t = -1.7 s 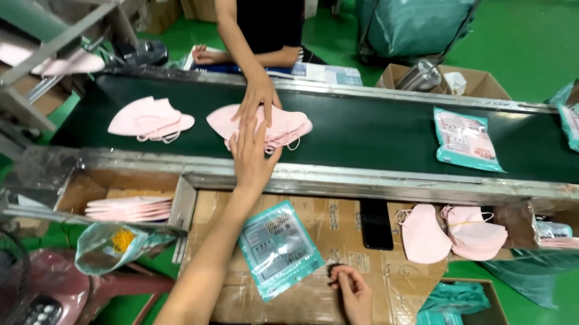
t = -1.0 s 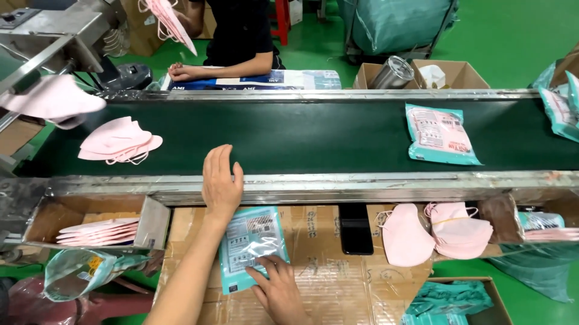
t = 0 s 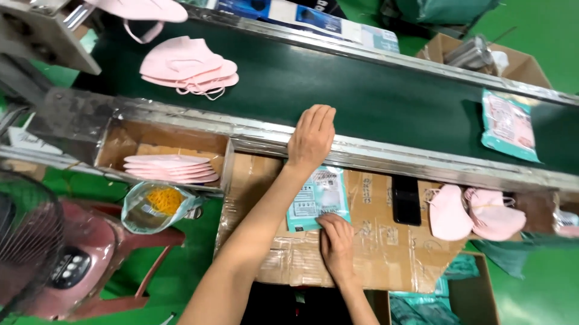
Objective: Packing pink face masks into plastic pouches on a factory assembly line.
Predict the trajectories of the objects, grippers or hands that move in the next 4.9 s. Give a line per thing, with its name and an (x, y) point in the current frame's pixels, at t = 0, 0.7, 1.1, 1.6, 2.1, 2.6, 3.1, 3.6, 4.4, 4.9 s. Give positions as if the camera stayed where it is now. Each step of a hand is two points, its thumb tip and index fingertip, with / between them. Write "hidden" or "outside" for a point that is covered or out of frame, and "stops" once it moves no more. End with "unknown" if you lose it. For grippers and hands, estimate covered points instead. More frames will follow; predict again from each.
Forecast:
teal plastic pouch: (318, 198) (318, 198) (318, 198) (318, 198) (318, 198) (318, 198) (318, 198) (318, 198) (320, 192) (336, 199)
stack of pink face masks: (187, 66) (187, 66) (187, 66) (187, 66) (187, 66) (242, 72) (413, 248) (393, 247) (381, 231) (339, 247)
left hand: (330, 122)/(331, 107) (325, 120)/(325, 106) (327, 121)/(327, 107) (327, 124)/(329, 112) (322, 146)/(326, 131) (285, 101)/(279, 57) (404, 250)/(423, 229) (383, 266)/(378, 218) (315, 225)/(321, 217) (334, 227)/(338, 220)
right hand: (323, 229)/(320, 220) (316, 229)/(320, 212) (324, 232)/(328, 218) (332, 228)/(337, 214) (335, 228)/(340, 214) (337, 228)/(340, 215) (402, 245)/(413, 227) (384, 260)/(409, 235) (394, 240)/(392, 233) (354, 240)/(353, 238)

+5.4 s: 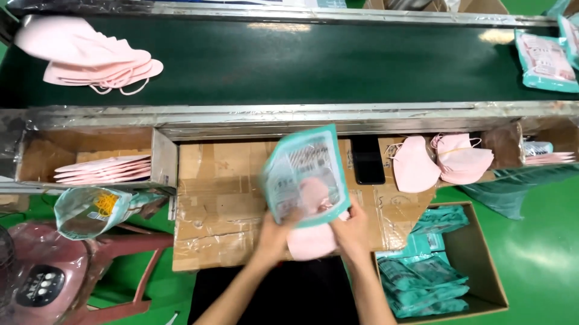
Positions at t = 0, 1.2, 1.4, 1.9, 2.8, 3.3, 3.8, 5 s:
teal plastic pouch: (306, 176) (325, 237) (333, 248) (324, 248) (326, 265) (311, 266) hidden hidden
left hand: (300, 212)/(295, 198) (297, 211)/(301, 202) (306, 219)/(312, 212) (308, 229)/(310, 226) (333, 265)/(336, 256) (296, 228)/(299, 226) (310, 217)/(311, 191) (408, 283)/(404, 239)
right hand: (327, 208)/(335, 197) (371, 221)/(371, 212) (380, 222)/(381, 226) (352, 235)/(355, 236) (341, 270)/(347, 264) (359, 279)/(367, 273) outside/(573, 207) (455, 272)/(465, 276)

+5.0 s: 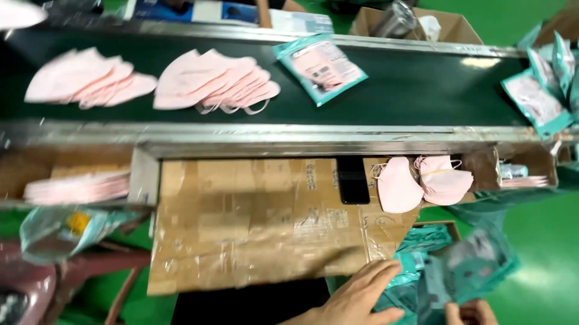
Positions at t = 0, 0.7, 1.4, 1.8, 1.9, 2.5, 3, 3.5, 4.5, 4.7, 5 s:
stack of empty teal pouches: (466, 269) (243, 278) (230, 217) (231, 207) stops
teal pouch filled with pink masks: (320, 68) (320, 68) (328, 60) (479, 55) hidden hidden hidden hidden hidden hidden hidden
stack of pink face masks: (215, 82) (215, 82) (215, 82) (227, 81) (231, 77) (353, 215) (342, 237) (346, 222) (296, 232) (290, 227) (281, 194)
teal plastic pouch: hidden hidden hidden hidden hidden hidden hidden hidden (283, 182) (272, 194) (268, 196)
left hand: (396, 313)/(392, 266) (224, 296)/(216, 266) (207, 225)/(195, 202) (254, 122)/(234, 77) (256, 96)/(247, 66) (332, 243)/(311, 180) (334, 256)/(314, 200) (259, 250)/(261, 238) (256, 247)/(240, 225) (269, 236)/(266, 225) (282, 237)/(273, 219)
right hand: (443, 297)/(452, 301) (228, 185)/(223, 180) (321, 87)/(320, 62) (472, 109)/(479, 98) (480, 125)/(489, 110) (348, 226)/(351, 209) (324, 252)/(342, 217) (352, 227)/(351, 216) (296, 224)/(298, 217) (293, 217)/(305, 203) (300, 233)/(291, 228)

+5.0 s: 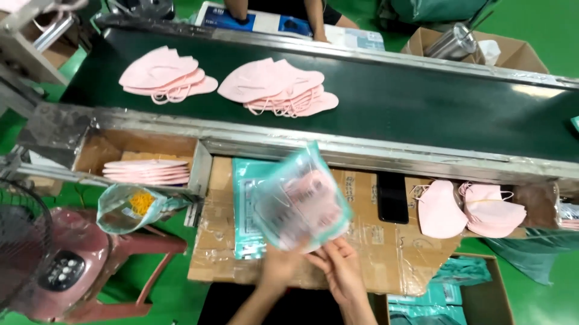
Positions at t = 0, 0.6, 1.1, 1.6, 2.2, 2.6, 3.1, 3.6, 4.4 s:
teal plastic pouch: (301, 200) (337, 236) (340, 267) (346, 269) (366, 268) (403, 209) stops
stack of pink face masks: (277, 88) (277, 88) (277, 88) (277, 88) (277, 88) (293, 84) (389, 266) (360, 256) (365, 242)
left hand: (313, 241)/(305, 223) (319, 235)/(322, 220) (317, 239)/(321, 229) (334, 254)/(334, 243) (374, 251)/(373, 240) (309, 106)/(313, 76) (368, 279)/(364, 222) (353, 269)/(347, 219) (351, 261)/(339, 210)
right hand: (329, 241)/(320, 235) (377, 241)/(386, 227) (379, 242)/(378, 241) (369, 252)/(369, 250) (384, 253)/(388, 244) (435, 209)/(456, 198) (369, 269)/(389, 231) (354, 276)/(393, 229) (375, 256)/(376, 238)

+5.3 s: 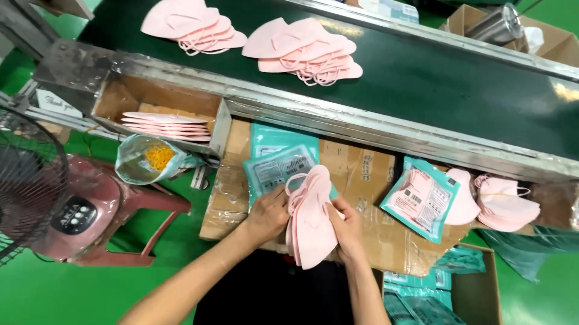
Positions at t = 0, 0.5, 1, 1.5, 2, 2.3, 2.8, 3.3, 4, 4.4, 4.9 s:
stack of pink face masks: (310, 218) (333, 212) (340, 194) hidden hidden hidden hidden hidden hidden hidden hidden
teal plastic pouch: (282, 173) (333, 168) (324, 183) (332, 237) (355, 248) (352, 259) (366, 232) (455, 204) stops
stack of pink face masks: (302, 51) (302, 51) (302, 51) (302, 51) (302, 51) (302, 51) (302, 51) (429, 83) (374, 236) (382, 228) (308, 225)
left hand: (292, 207)/(299, 193) (301, 209)/(294, 190) (330, 242)/(329, 234) (337, 242)/(344, 217) (335, 222)/(340, 215) (348, 228)/(347, 221) (385, 199)/(381, 181) (433, 95)/(447, 84) (364, 256)/(361, 202) (356, 237)/(360, 206) (289, 213)/(293, 204)
right hand: (325, 207)/(325, 200) (344, 204)/(351, 196) (346, 235)/(339, 224) (358, 250)/(361, 239) (404, 234)/(406, 226) (400, 237)/(400, 235) (389, 245)/(396, 228) (463, 212)/(496, 195) (363, 247)/(401, 210) (389, 235)/(394, 218) (328, 216)/(330, 205)

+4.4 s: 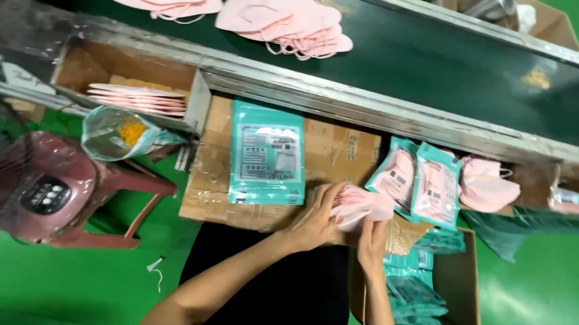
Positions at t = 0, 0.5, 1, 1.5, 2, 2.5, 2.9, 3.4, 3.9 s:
stack of pink face masks: (362, 206) (290, 204) (308, 201) (321, 175) hidden hidden hidden hidden hidden
teal plastic pouch: hidden hidden (294, 157) (298, 134) (316, 179) (333, 221) (344, 221) (389, 170) (386, 168)
stack of pink face masks: (284, 25) (284, 25) (284, 25) (284, 25) (284, 25) (284, 25) (284, 25) (322, 25) (387, 239)
left hand: (335, 215)/(340, 184) (269, 192)/(273, 182) (292, 200)/(296, 191) (298, 179)/(296, 173) (321, 230)/(325, 212) (301, 195)/(298, 188) (327, 211)/(326, 205) (336, 56)/(342, 17) (352, 237)/(366, 189)
right hand: (369, 213)/(375, 197) (309, 195)/(312, 184) (319, 188)/(327, 182) (330, 194)/(328, 181) (349, 205)/(359, 196) (382, 203)/(384, 202) (363, 215)/(365, 207) (393, 183)/(435, 164) (360, 226)/(375, 200)

